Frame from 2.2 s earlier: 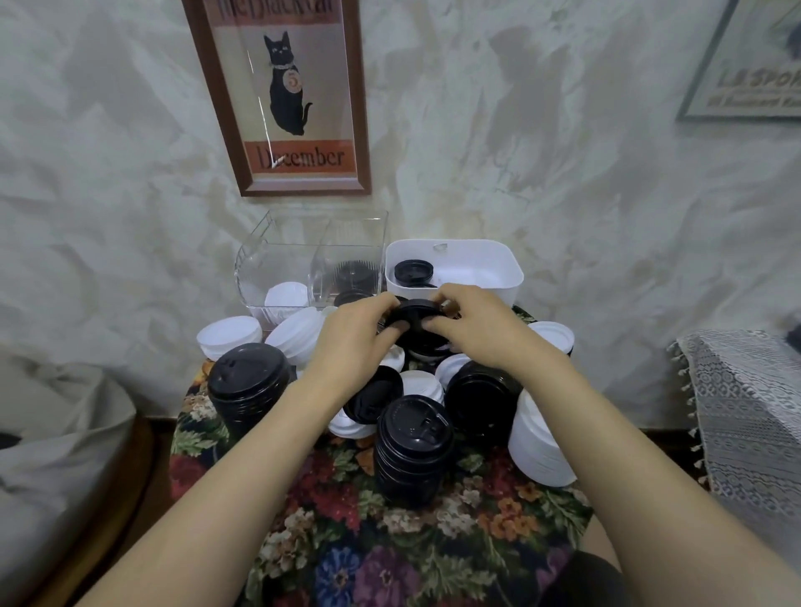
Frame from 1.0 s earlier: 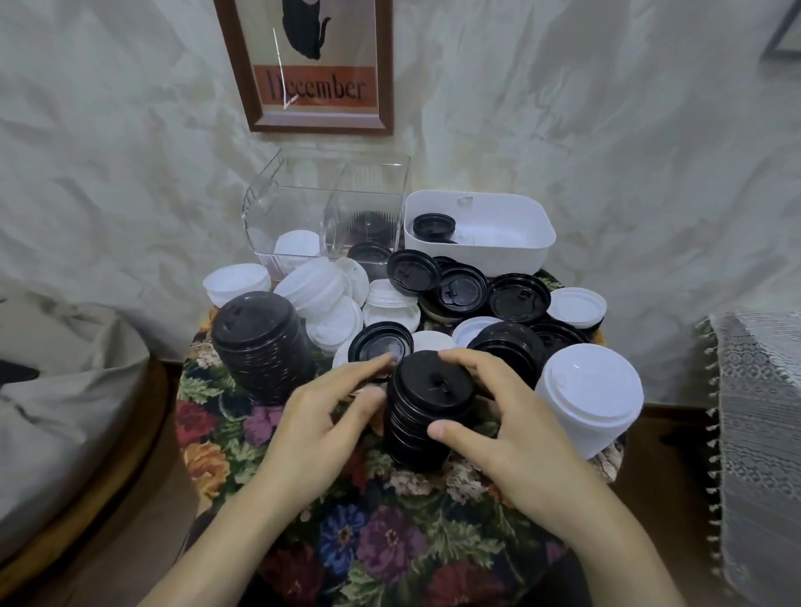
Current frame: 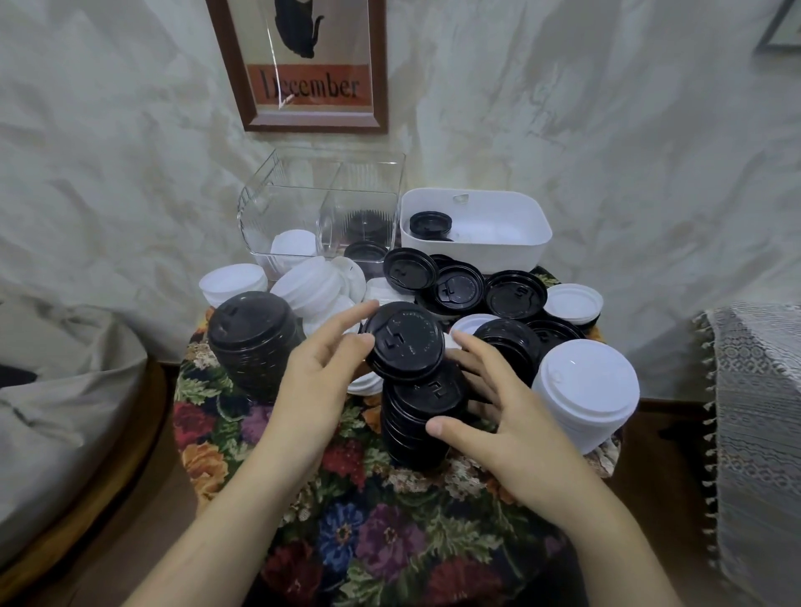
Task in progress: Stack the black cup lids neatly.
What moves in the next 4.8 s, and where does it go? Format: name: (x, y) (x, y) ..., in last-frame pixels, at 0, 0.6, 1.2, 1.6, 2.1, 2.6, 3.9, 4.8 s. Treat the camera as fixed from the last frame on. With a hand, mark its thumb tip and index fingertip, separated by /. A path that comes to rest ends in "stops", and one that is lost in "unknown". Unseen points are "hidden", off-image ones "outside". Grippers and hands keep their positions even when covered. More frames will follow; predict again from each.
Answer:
black cup lid: (403, 340) (430, 370) (431, 381) (425, 383) (419, 387) (410, 389) (423, 387) (422, 384)
left hand: (374, 333)/(381, 303) (402, 373)/(407, 347) (417, 392)/(419, 352) (410, 395)/(417, 344) (413, 400)/(418, 344) (396, 405)/(400, 354) (423, 409)/(421, 347) (421, 411)/(408, 334)
right hand: (427, 422)/(446, 329) (425, 415)/(446, 338) (436, 398)/(446, 341) (422, 412)/(435, 346) (416, 430)/(429, 349) (398, 433)/(415, 361) (428, 420)/(434, 355) (426, 418)/(434, 352)

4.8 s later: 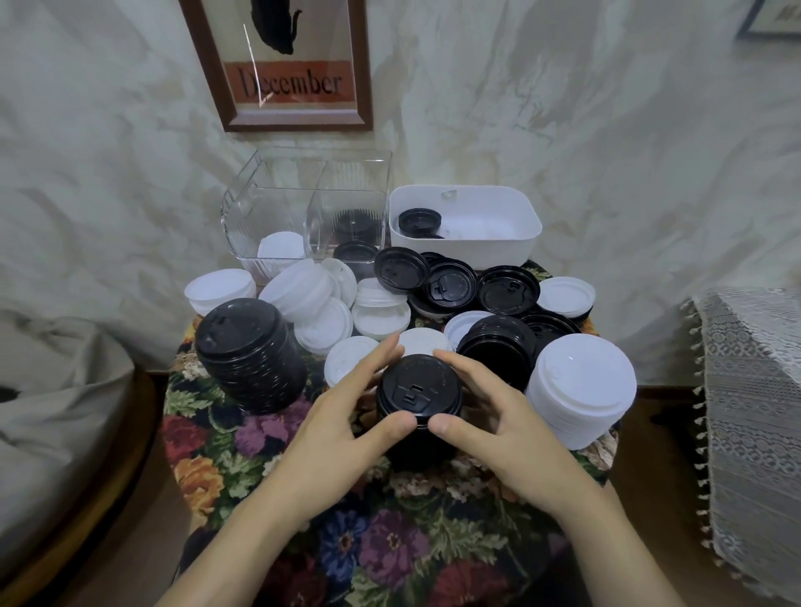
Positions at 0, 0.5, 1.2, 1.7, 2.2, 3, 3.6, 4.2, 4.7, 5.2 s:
black cup lid: (400, 269) (400, 269) (400, 269) (415, 273) (394, 308) (421, 378) (418, 387) stops
left hand: (420, 416)/(403, 337) (417, 424)/(405, 348) (388, 310)/(403, 281) (404, 288)/(405, 284) (368, 310)/(378, 316) (414, 384)/(423, 339) (419, 418)/(415, 337) (424, 424)/(415, 351) (431, 415)/(417, 350) (432, 428)/(421, 354)
right hand: (426, 422)/(430, 354) (433, 429)/(439, 347) (429, 422)/(433, 349) (432, 419)/(435, 352) (432, 421)/(435, 352) (430, 425)/(438, 347) (430, 417)/(434, 349) (430, 426)/(434, 355) (442, 412)/(439, 346) (463, 362)/(413, 343)

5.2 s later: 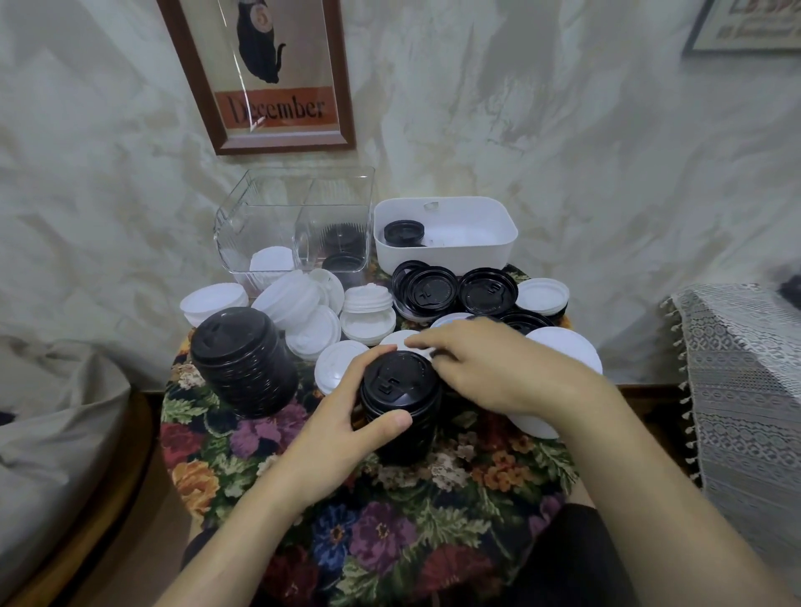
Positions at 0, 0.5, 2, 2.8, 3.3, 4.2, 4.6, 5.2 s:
black cup lid: (431, 289) (423, 281) (417, 299) (408, 363) (404, 368) stops
left hand: (412, 416)/(401, 350) (421, 412)/(398, 345) (422, 407)/(397, 345) (427, 409)/(403, 348) (423, 431)/(407, 360) (412, 410)/(393, 340) (419, 412)/(396, 334) (427, 409)/(402, 339)
right hand: (440, 355)/(395, 341) (444, 305)/(431, 280) (441, 282)/(408, 263) (413, 388)/(392, 324) (404, 399)/(392, 327) (400, 406)/(400, 331) (415, 398)/(404, 333) (445, 375)/(412, 345)

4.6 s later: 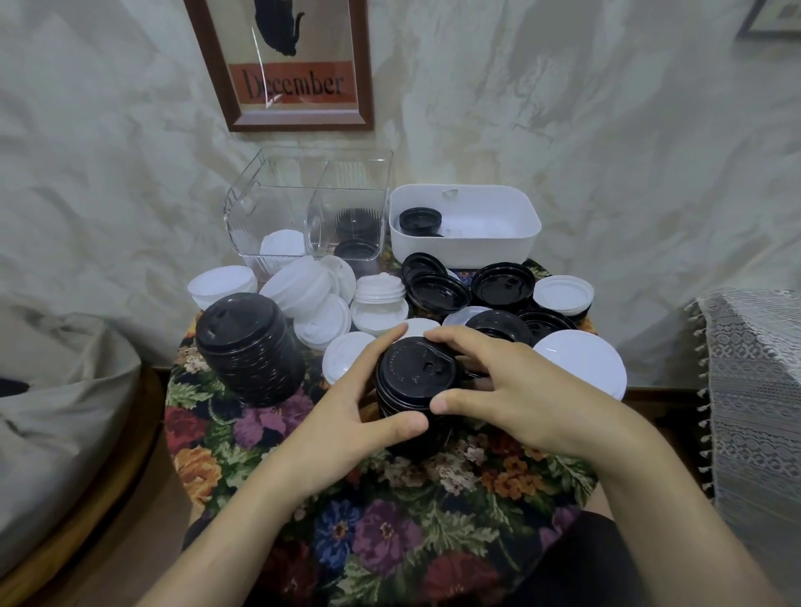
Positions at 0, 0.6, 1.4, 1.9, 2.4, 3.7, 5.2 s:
black cup lid: (417, 370) (362, 369) stops
black cup lid: (439, 293) (439, 293) (411, 279) (398, 314) (398, 310) (249, 315) (230, 318)
left hand: (431, 415)/(409, 330) (439, 413)/(415, 335) (439, 416)/(415, 337) (434, 411)/(409, 337) (437, 402)/(409, 335) (425, 416)/(397, 345) (389, 419)/(361, 344)
right hand: (427, 400)/(418, 330) (459, 377)/(426, 343) (428, 271)/(433, 273) (403, 329)/(398, 278) (398, 331)/(392, 277) (267, 334)/(245, 289) (234, 342)/(219, 303)

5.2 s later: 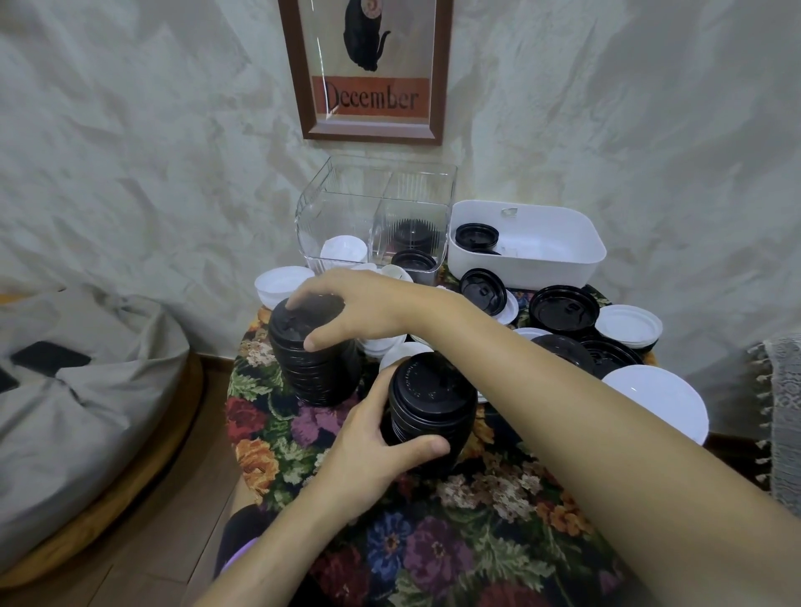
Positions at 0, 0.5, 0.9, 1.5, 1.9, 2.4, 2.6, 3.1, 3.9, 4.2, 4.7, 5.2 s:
black cup lid: (482, 290) (482, 290) (482, 290) (482, 290) (482, 290) (482, 290) (482, 290) (482, 290) (473, 288) (457, 270) (461, 331) (451, 354)
left hand: (460, 437)/(429, 358) (460, 433)/(432, 355) (414, 432)/(386, 360) (302, 339)/(279, 295) (303, 349)/(281, 303) (318, 351)/(288, 303) (318, 350)/(288, 302) (317, 346)/(278, 291) (462, 440)/(425, 343) (457, 435)/(422, 345) (453, 407)/(429, 339) (453, 412)/(427, 339)
right hand: (305, 342)/(292, 302) (299, 350)/(285, 303) (310, 344)/(299, 292) (335, 324)/(318, 288) (336, 340)/(319, 297) (343, 346)/(328, 305) (347, 342)/(329, 301) (350, 325)/(335, 298) (475, 309)/(477, 311) (473, 265)/(470, 271) (471, 341)/(461, 296) (463, 361)/(462, 315)

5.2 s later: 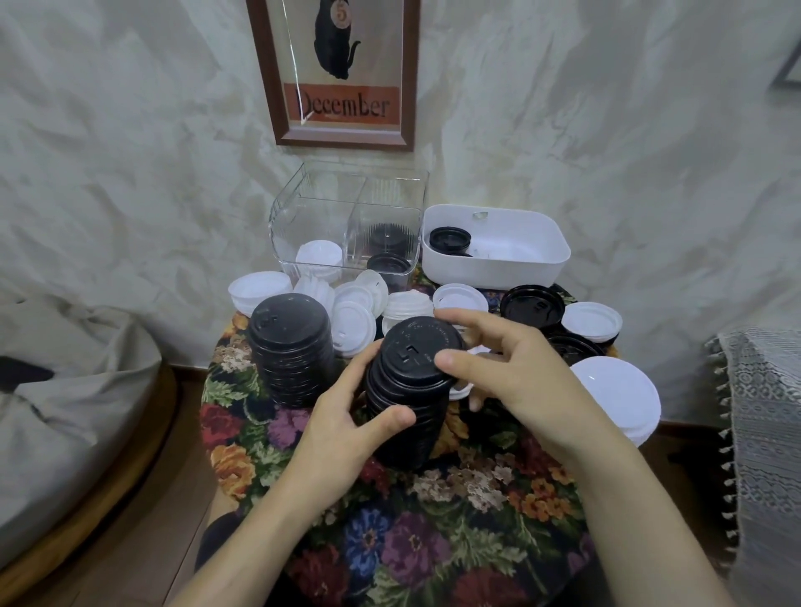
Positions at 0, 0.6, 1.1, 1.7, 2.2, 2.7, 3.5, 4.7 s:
black cup lid: (421, 350) (407, 365) (406, 375) stops
left hand: (424, 406)/(400, 338) (417, 418)/(397, 337) (410, 402)/(396, 343) (410, 403)/(398, 335) (421, 415)/(405, 341) (419, 420)/(400, 340) (446, 378)/(413, 301) (436, 391)/(421, 307)
right hand: (432, 357)/(432, 314) (407, 397)/(407, 337) (408, 412)/(413, 334) (423, 403)/(424, 335) (441, 411)/(422, 341) (465, 342)/(434, 321) (478, 259)/(460, 263) (452, 249)/(457, 239)

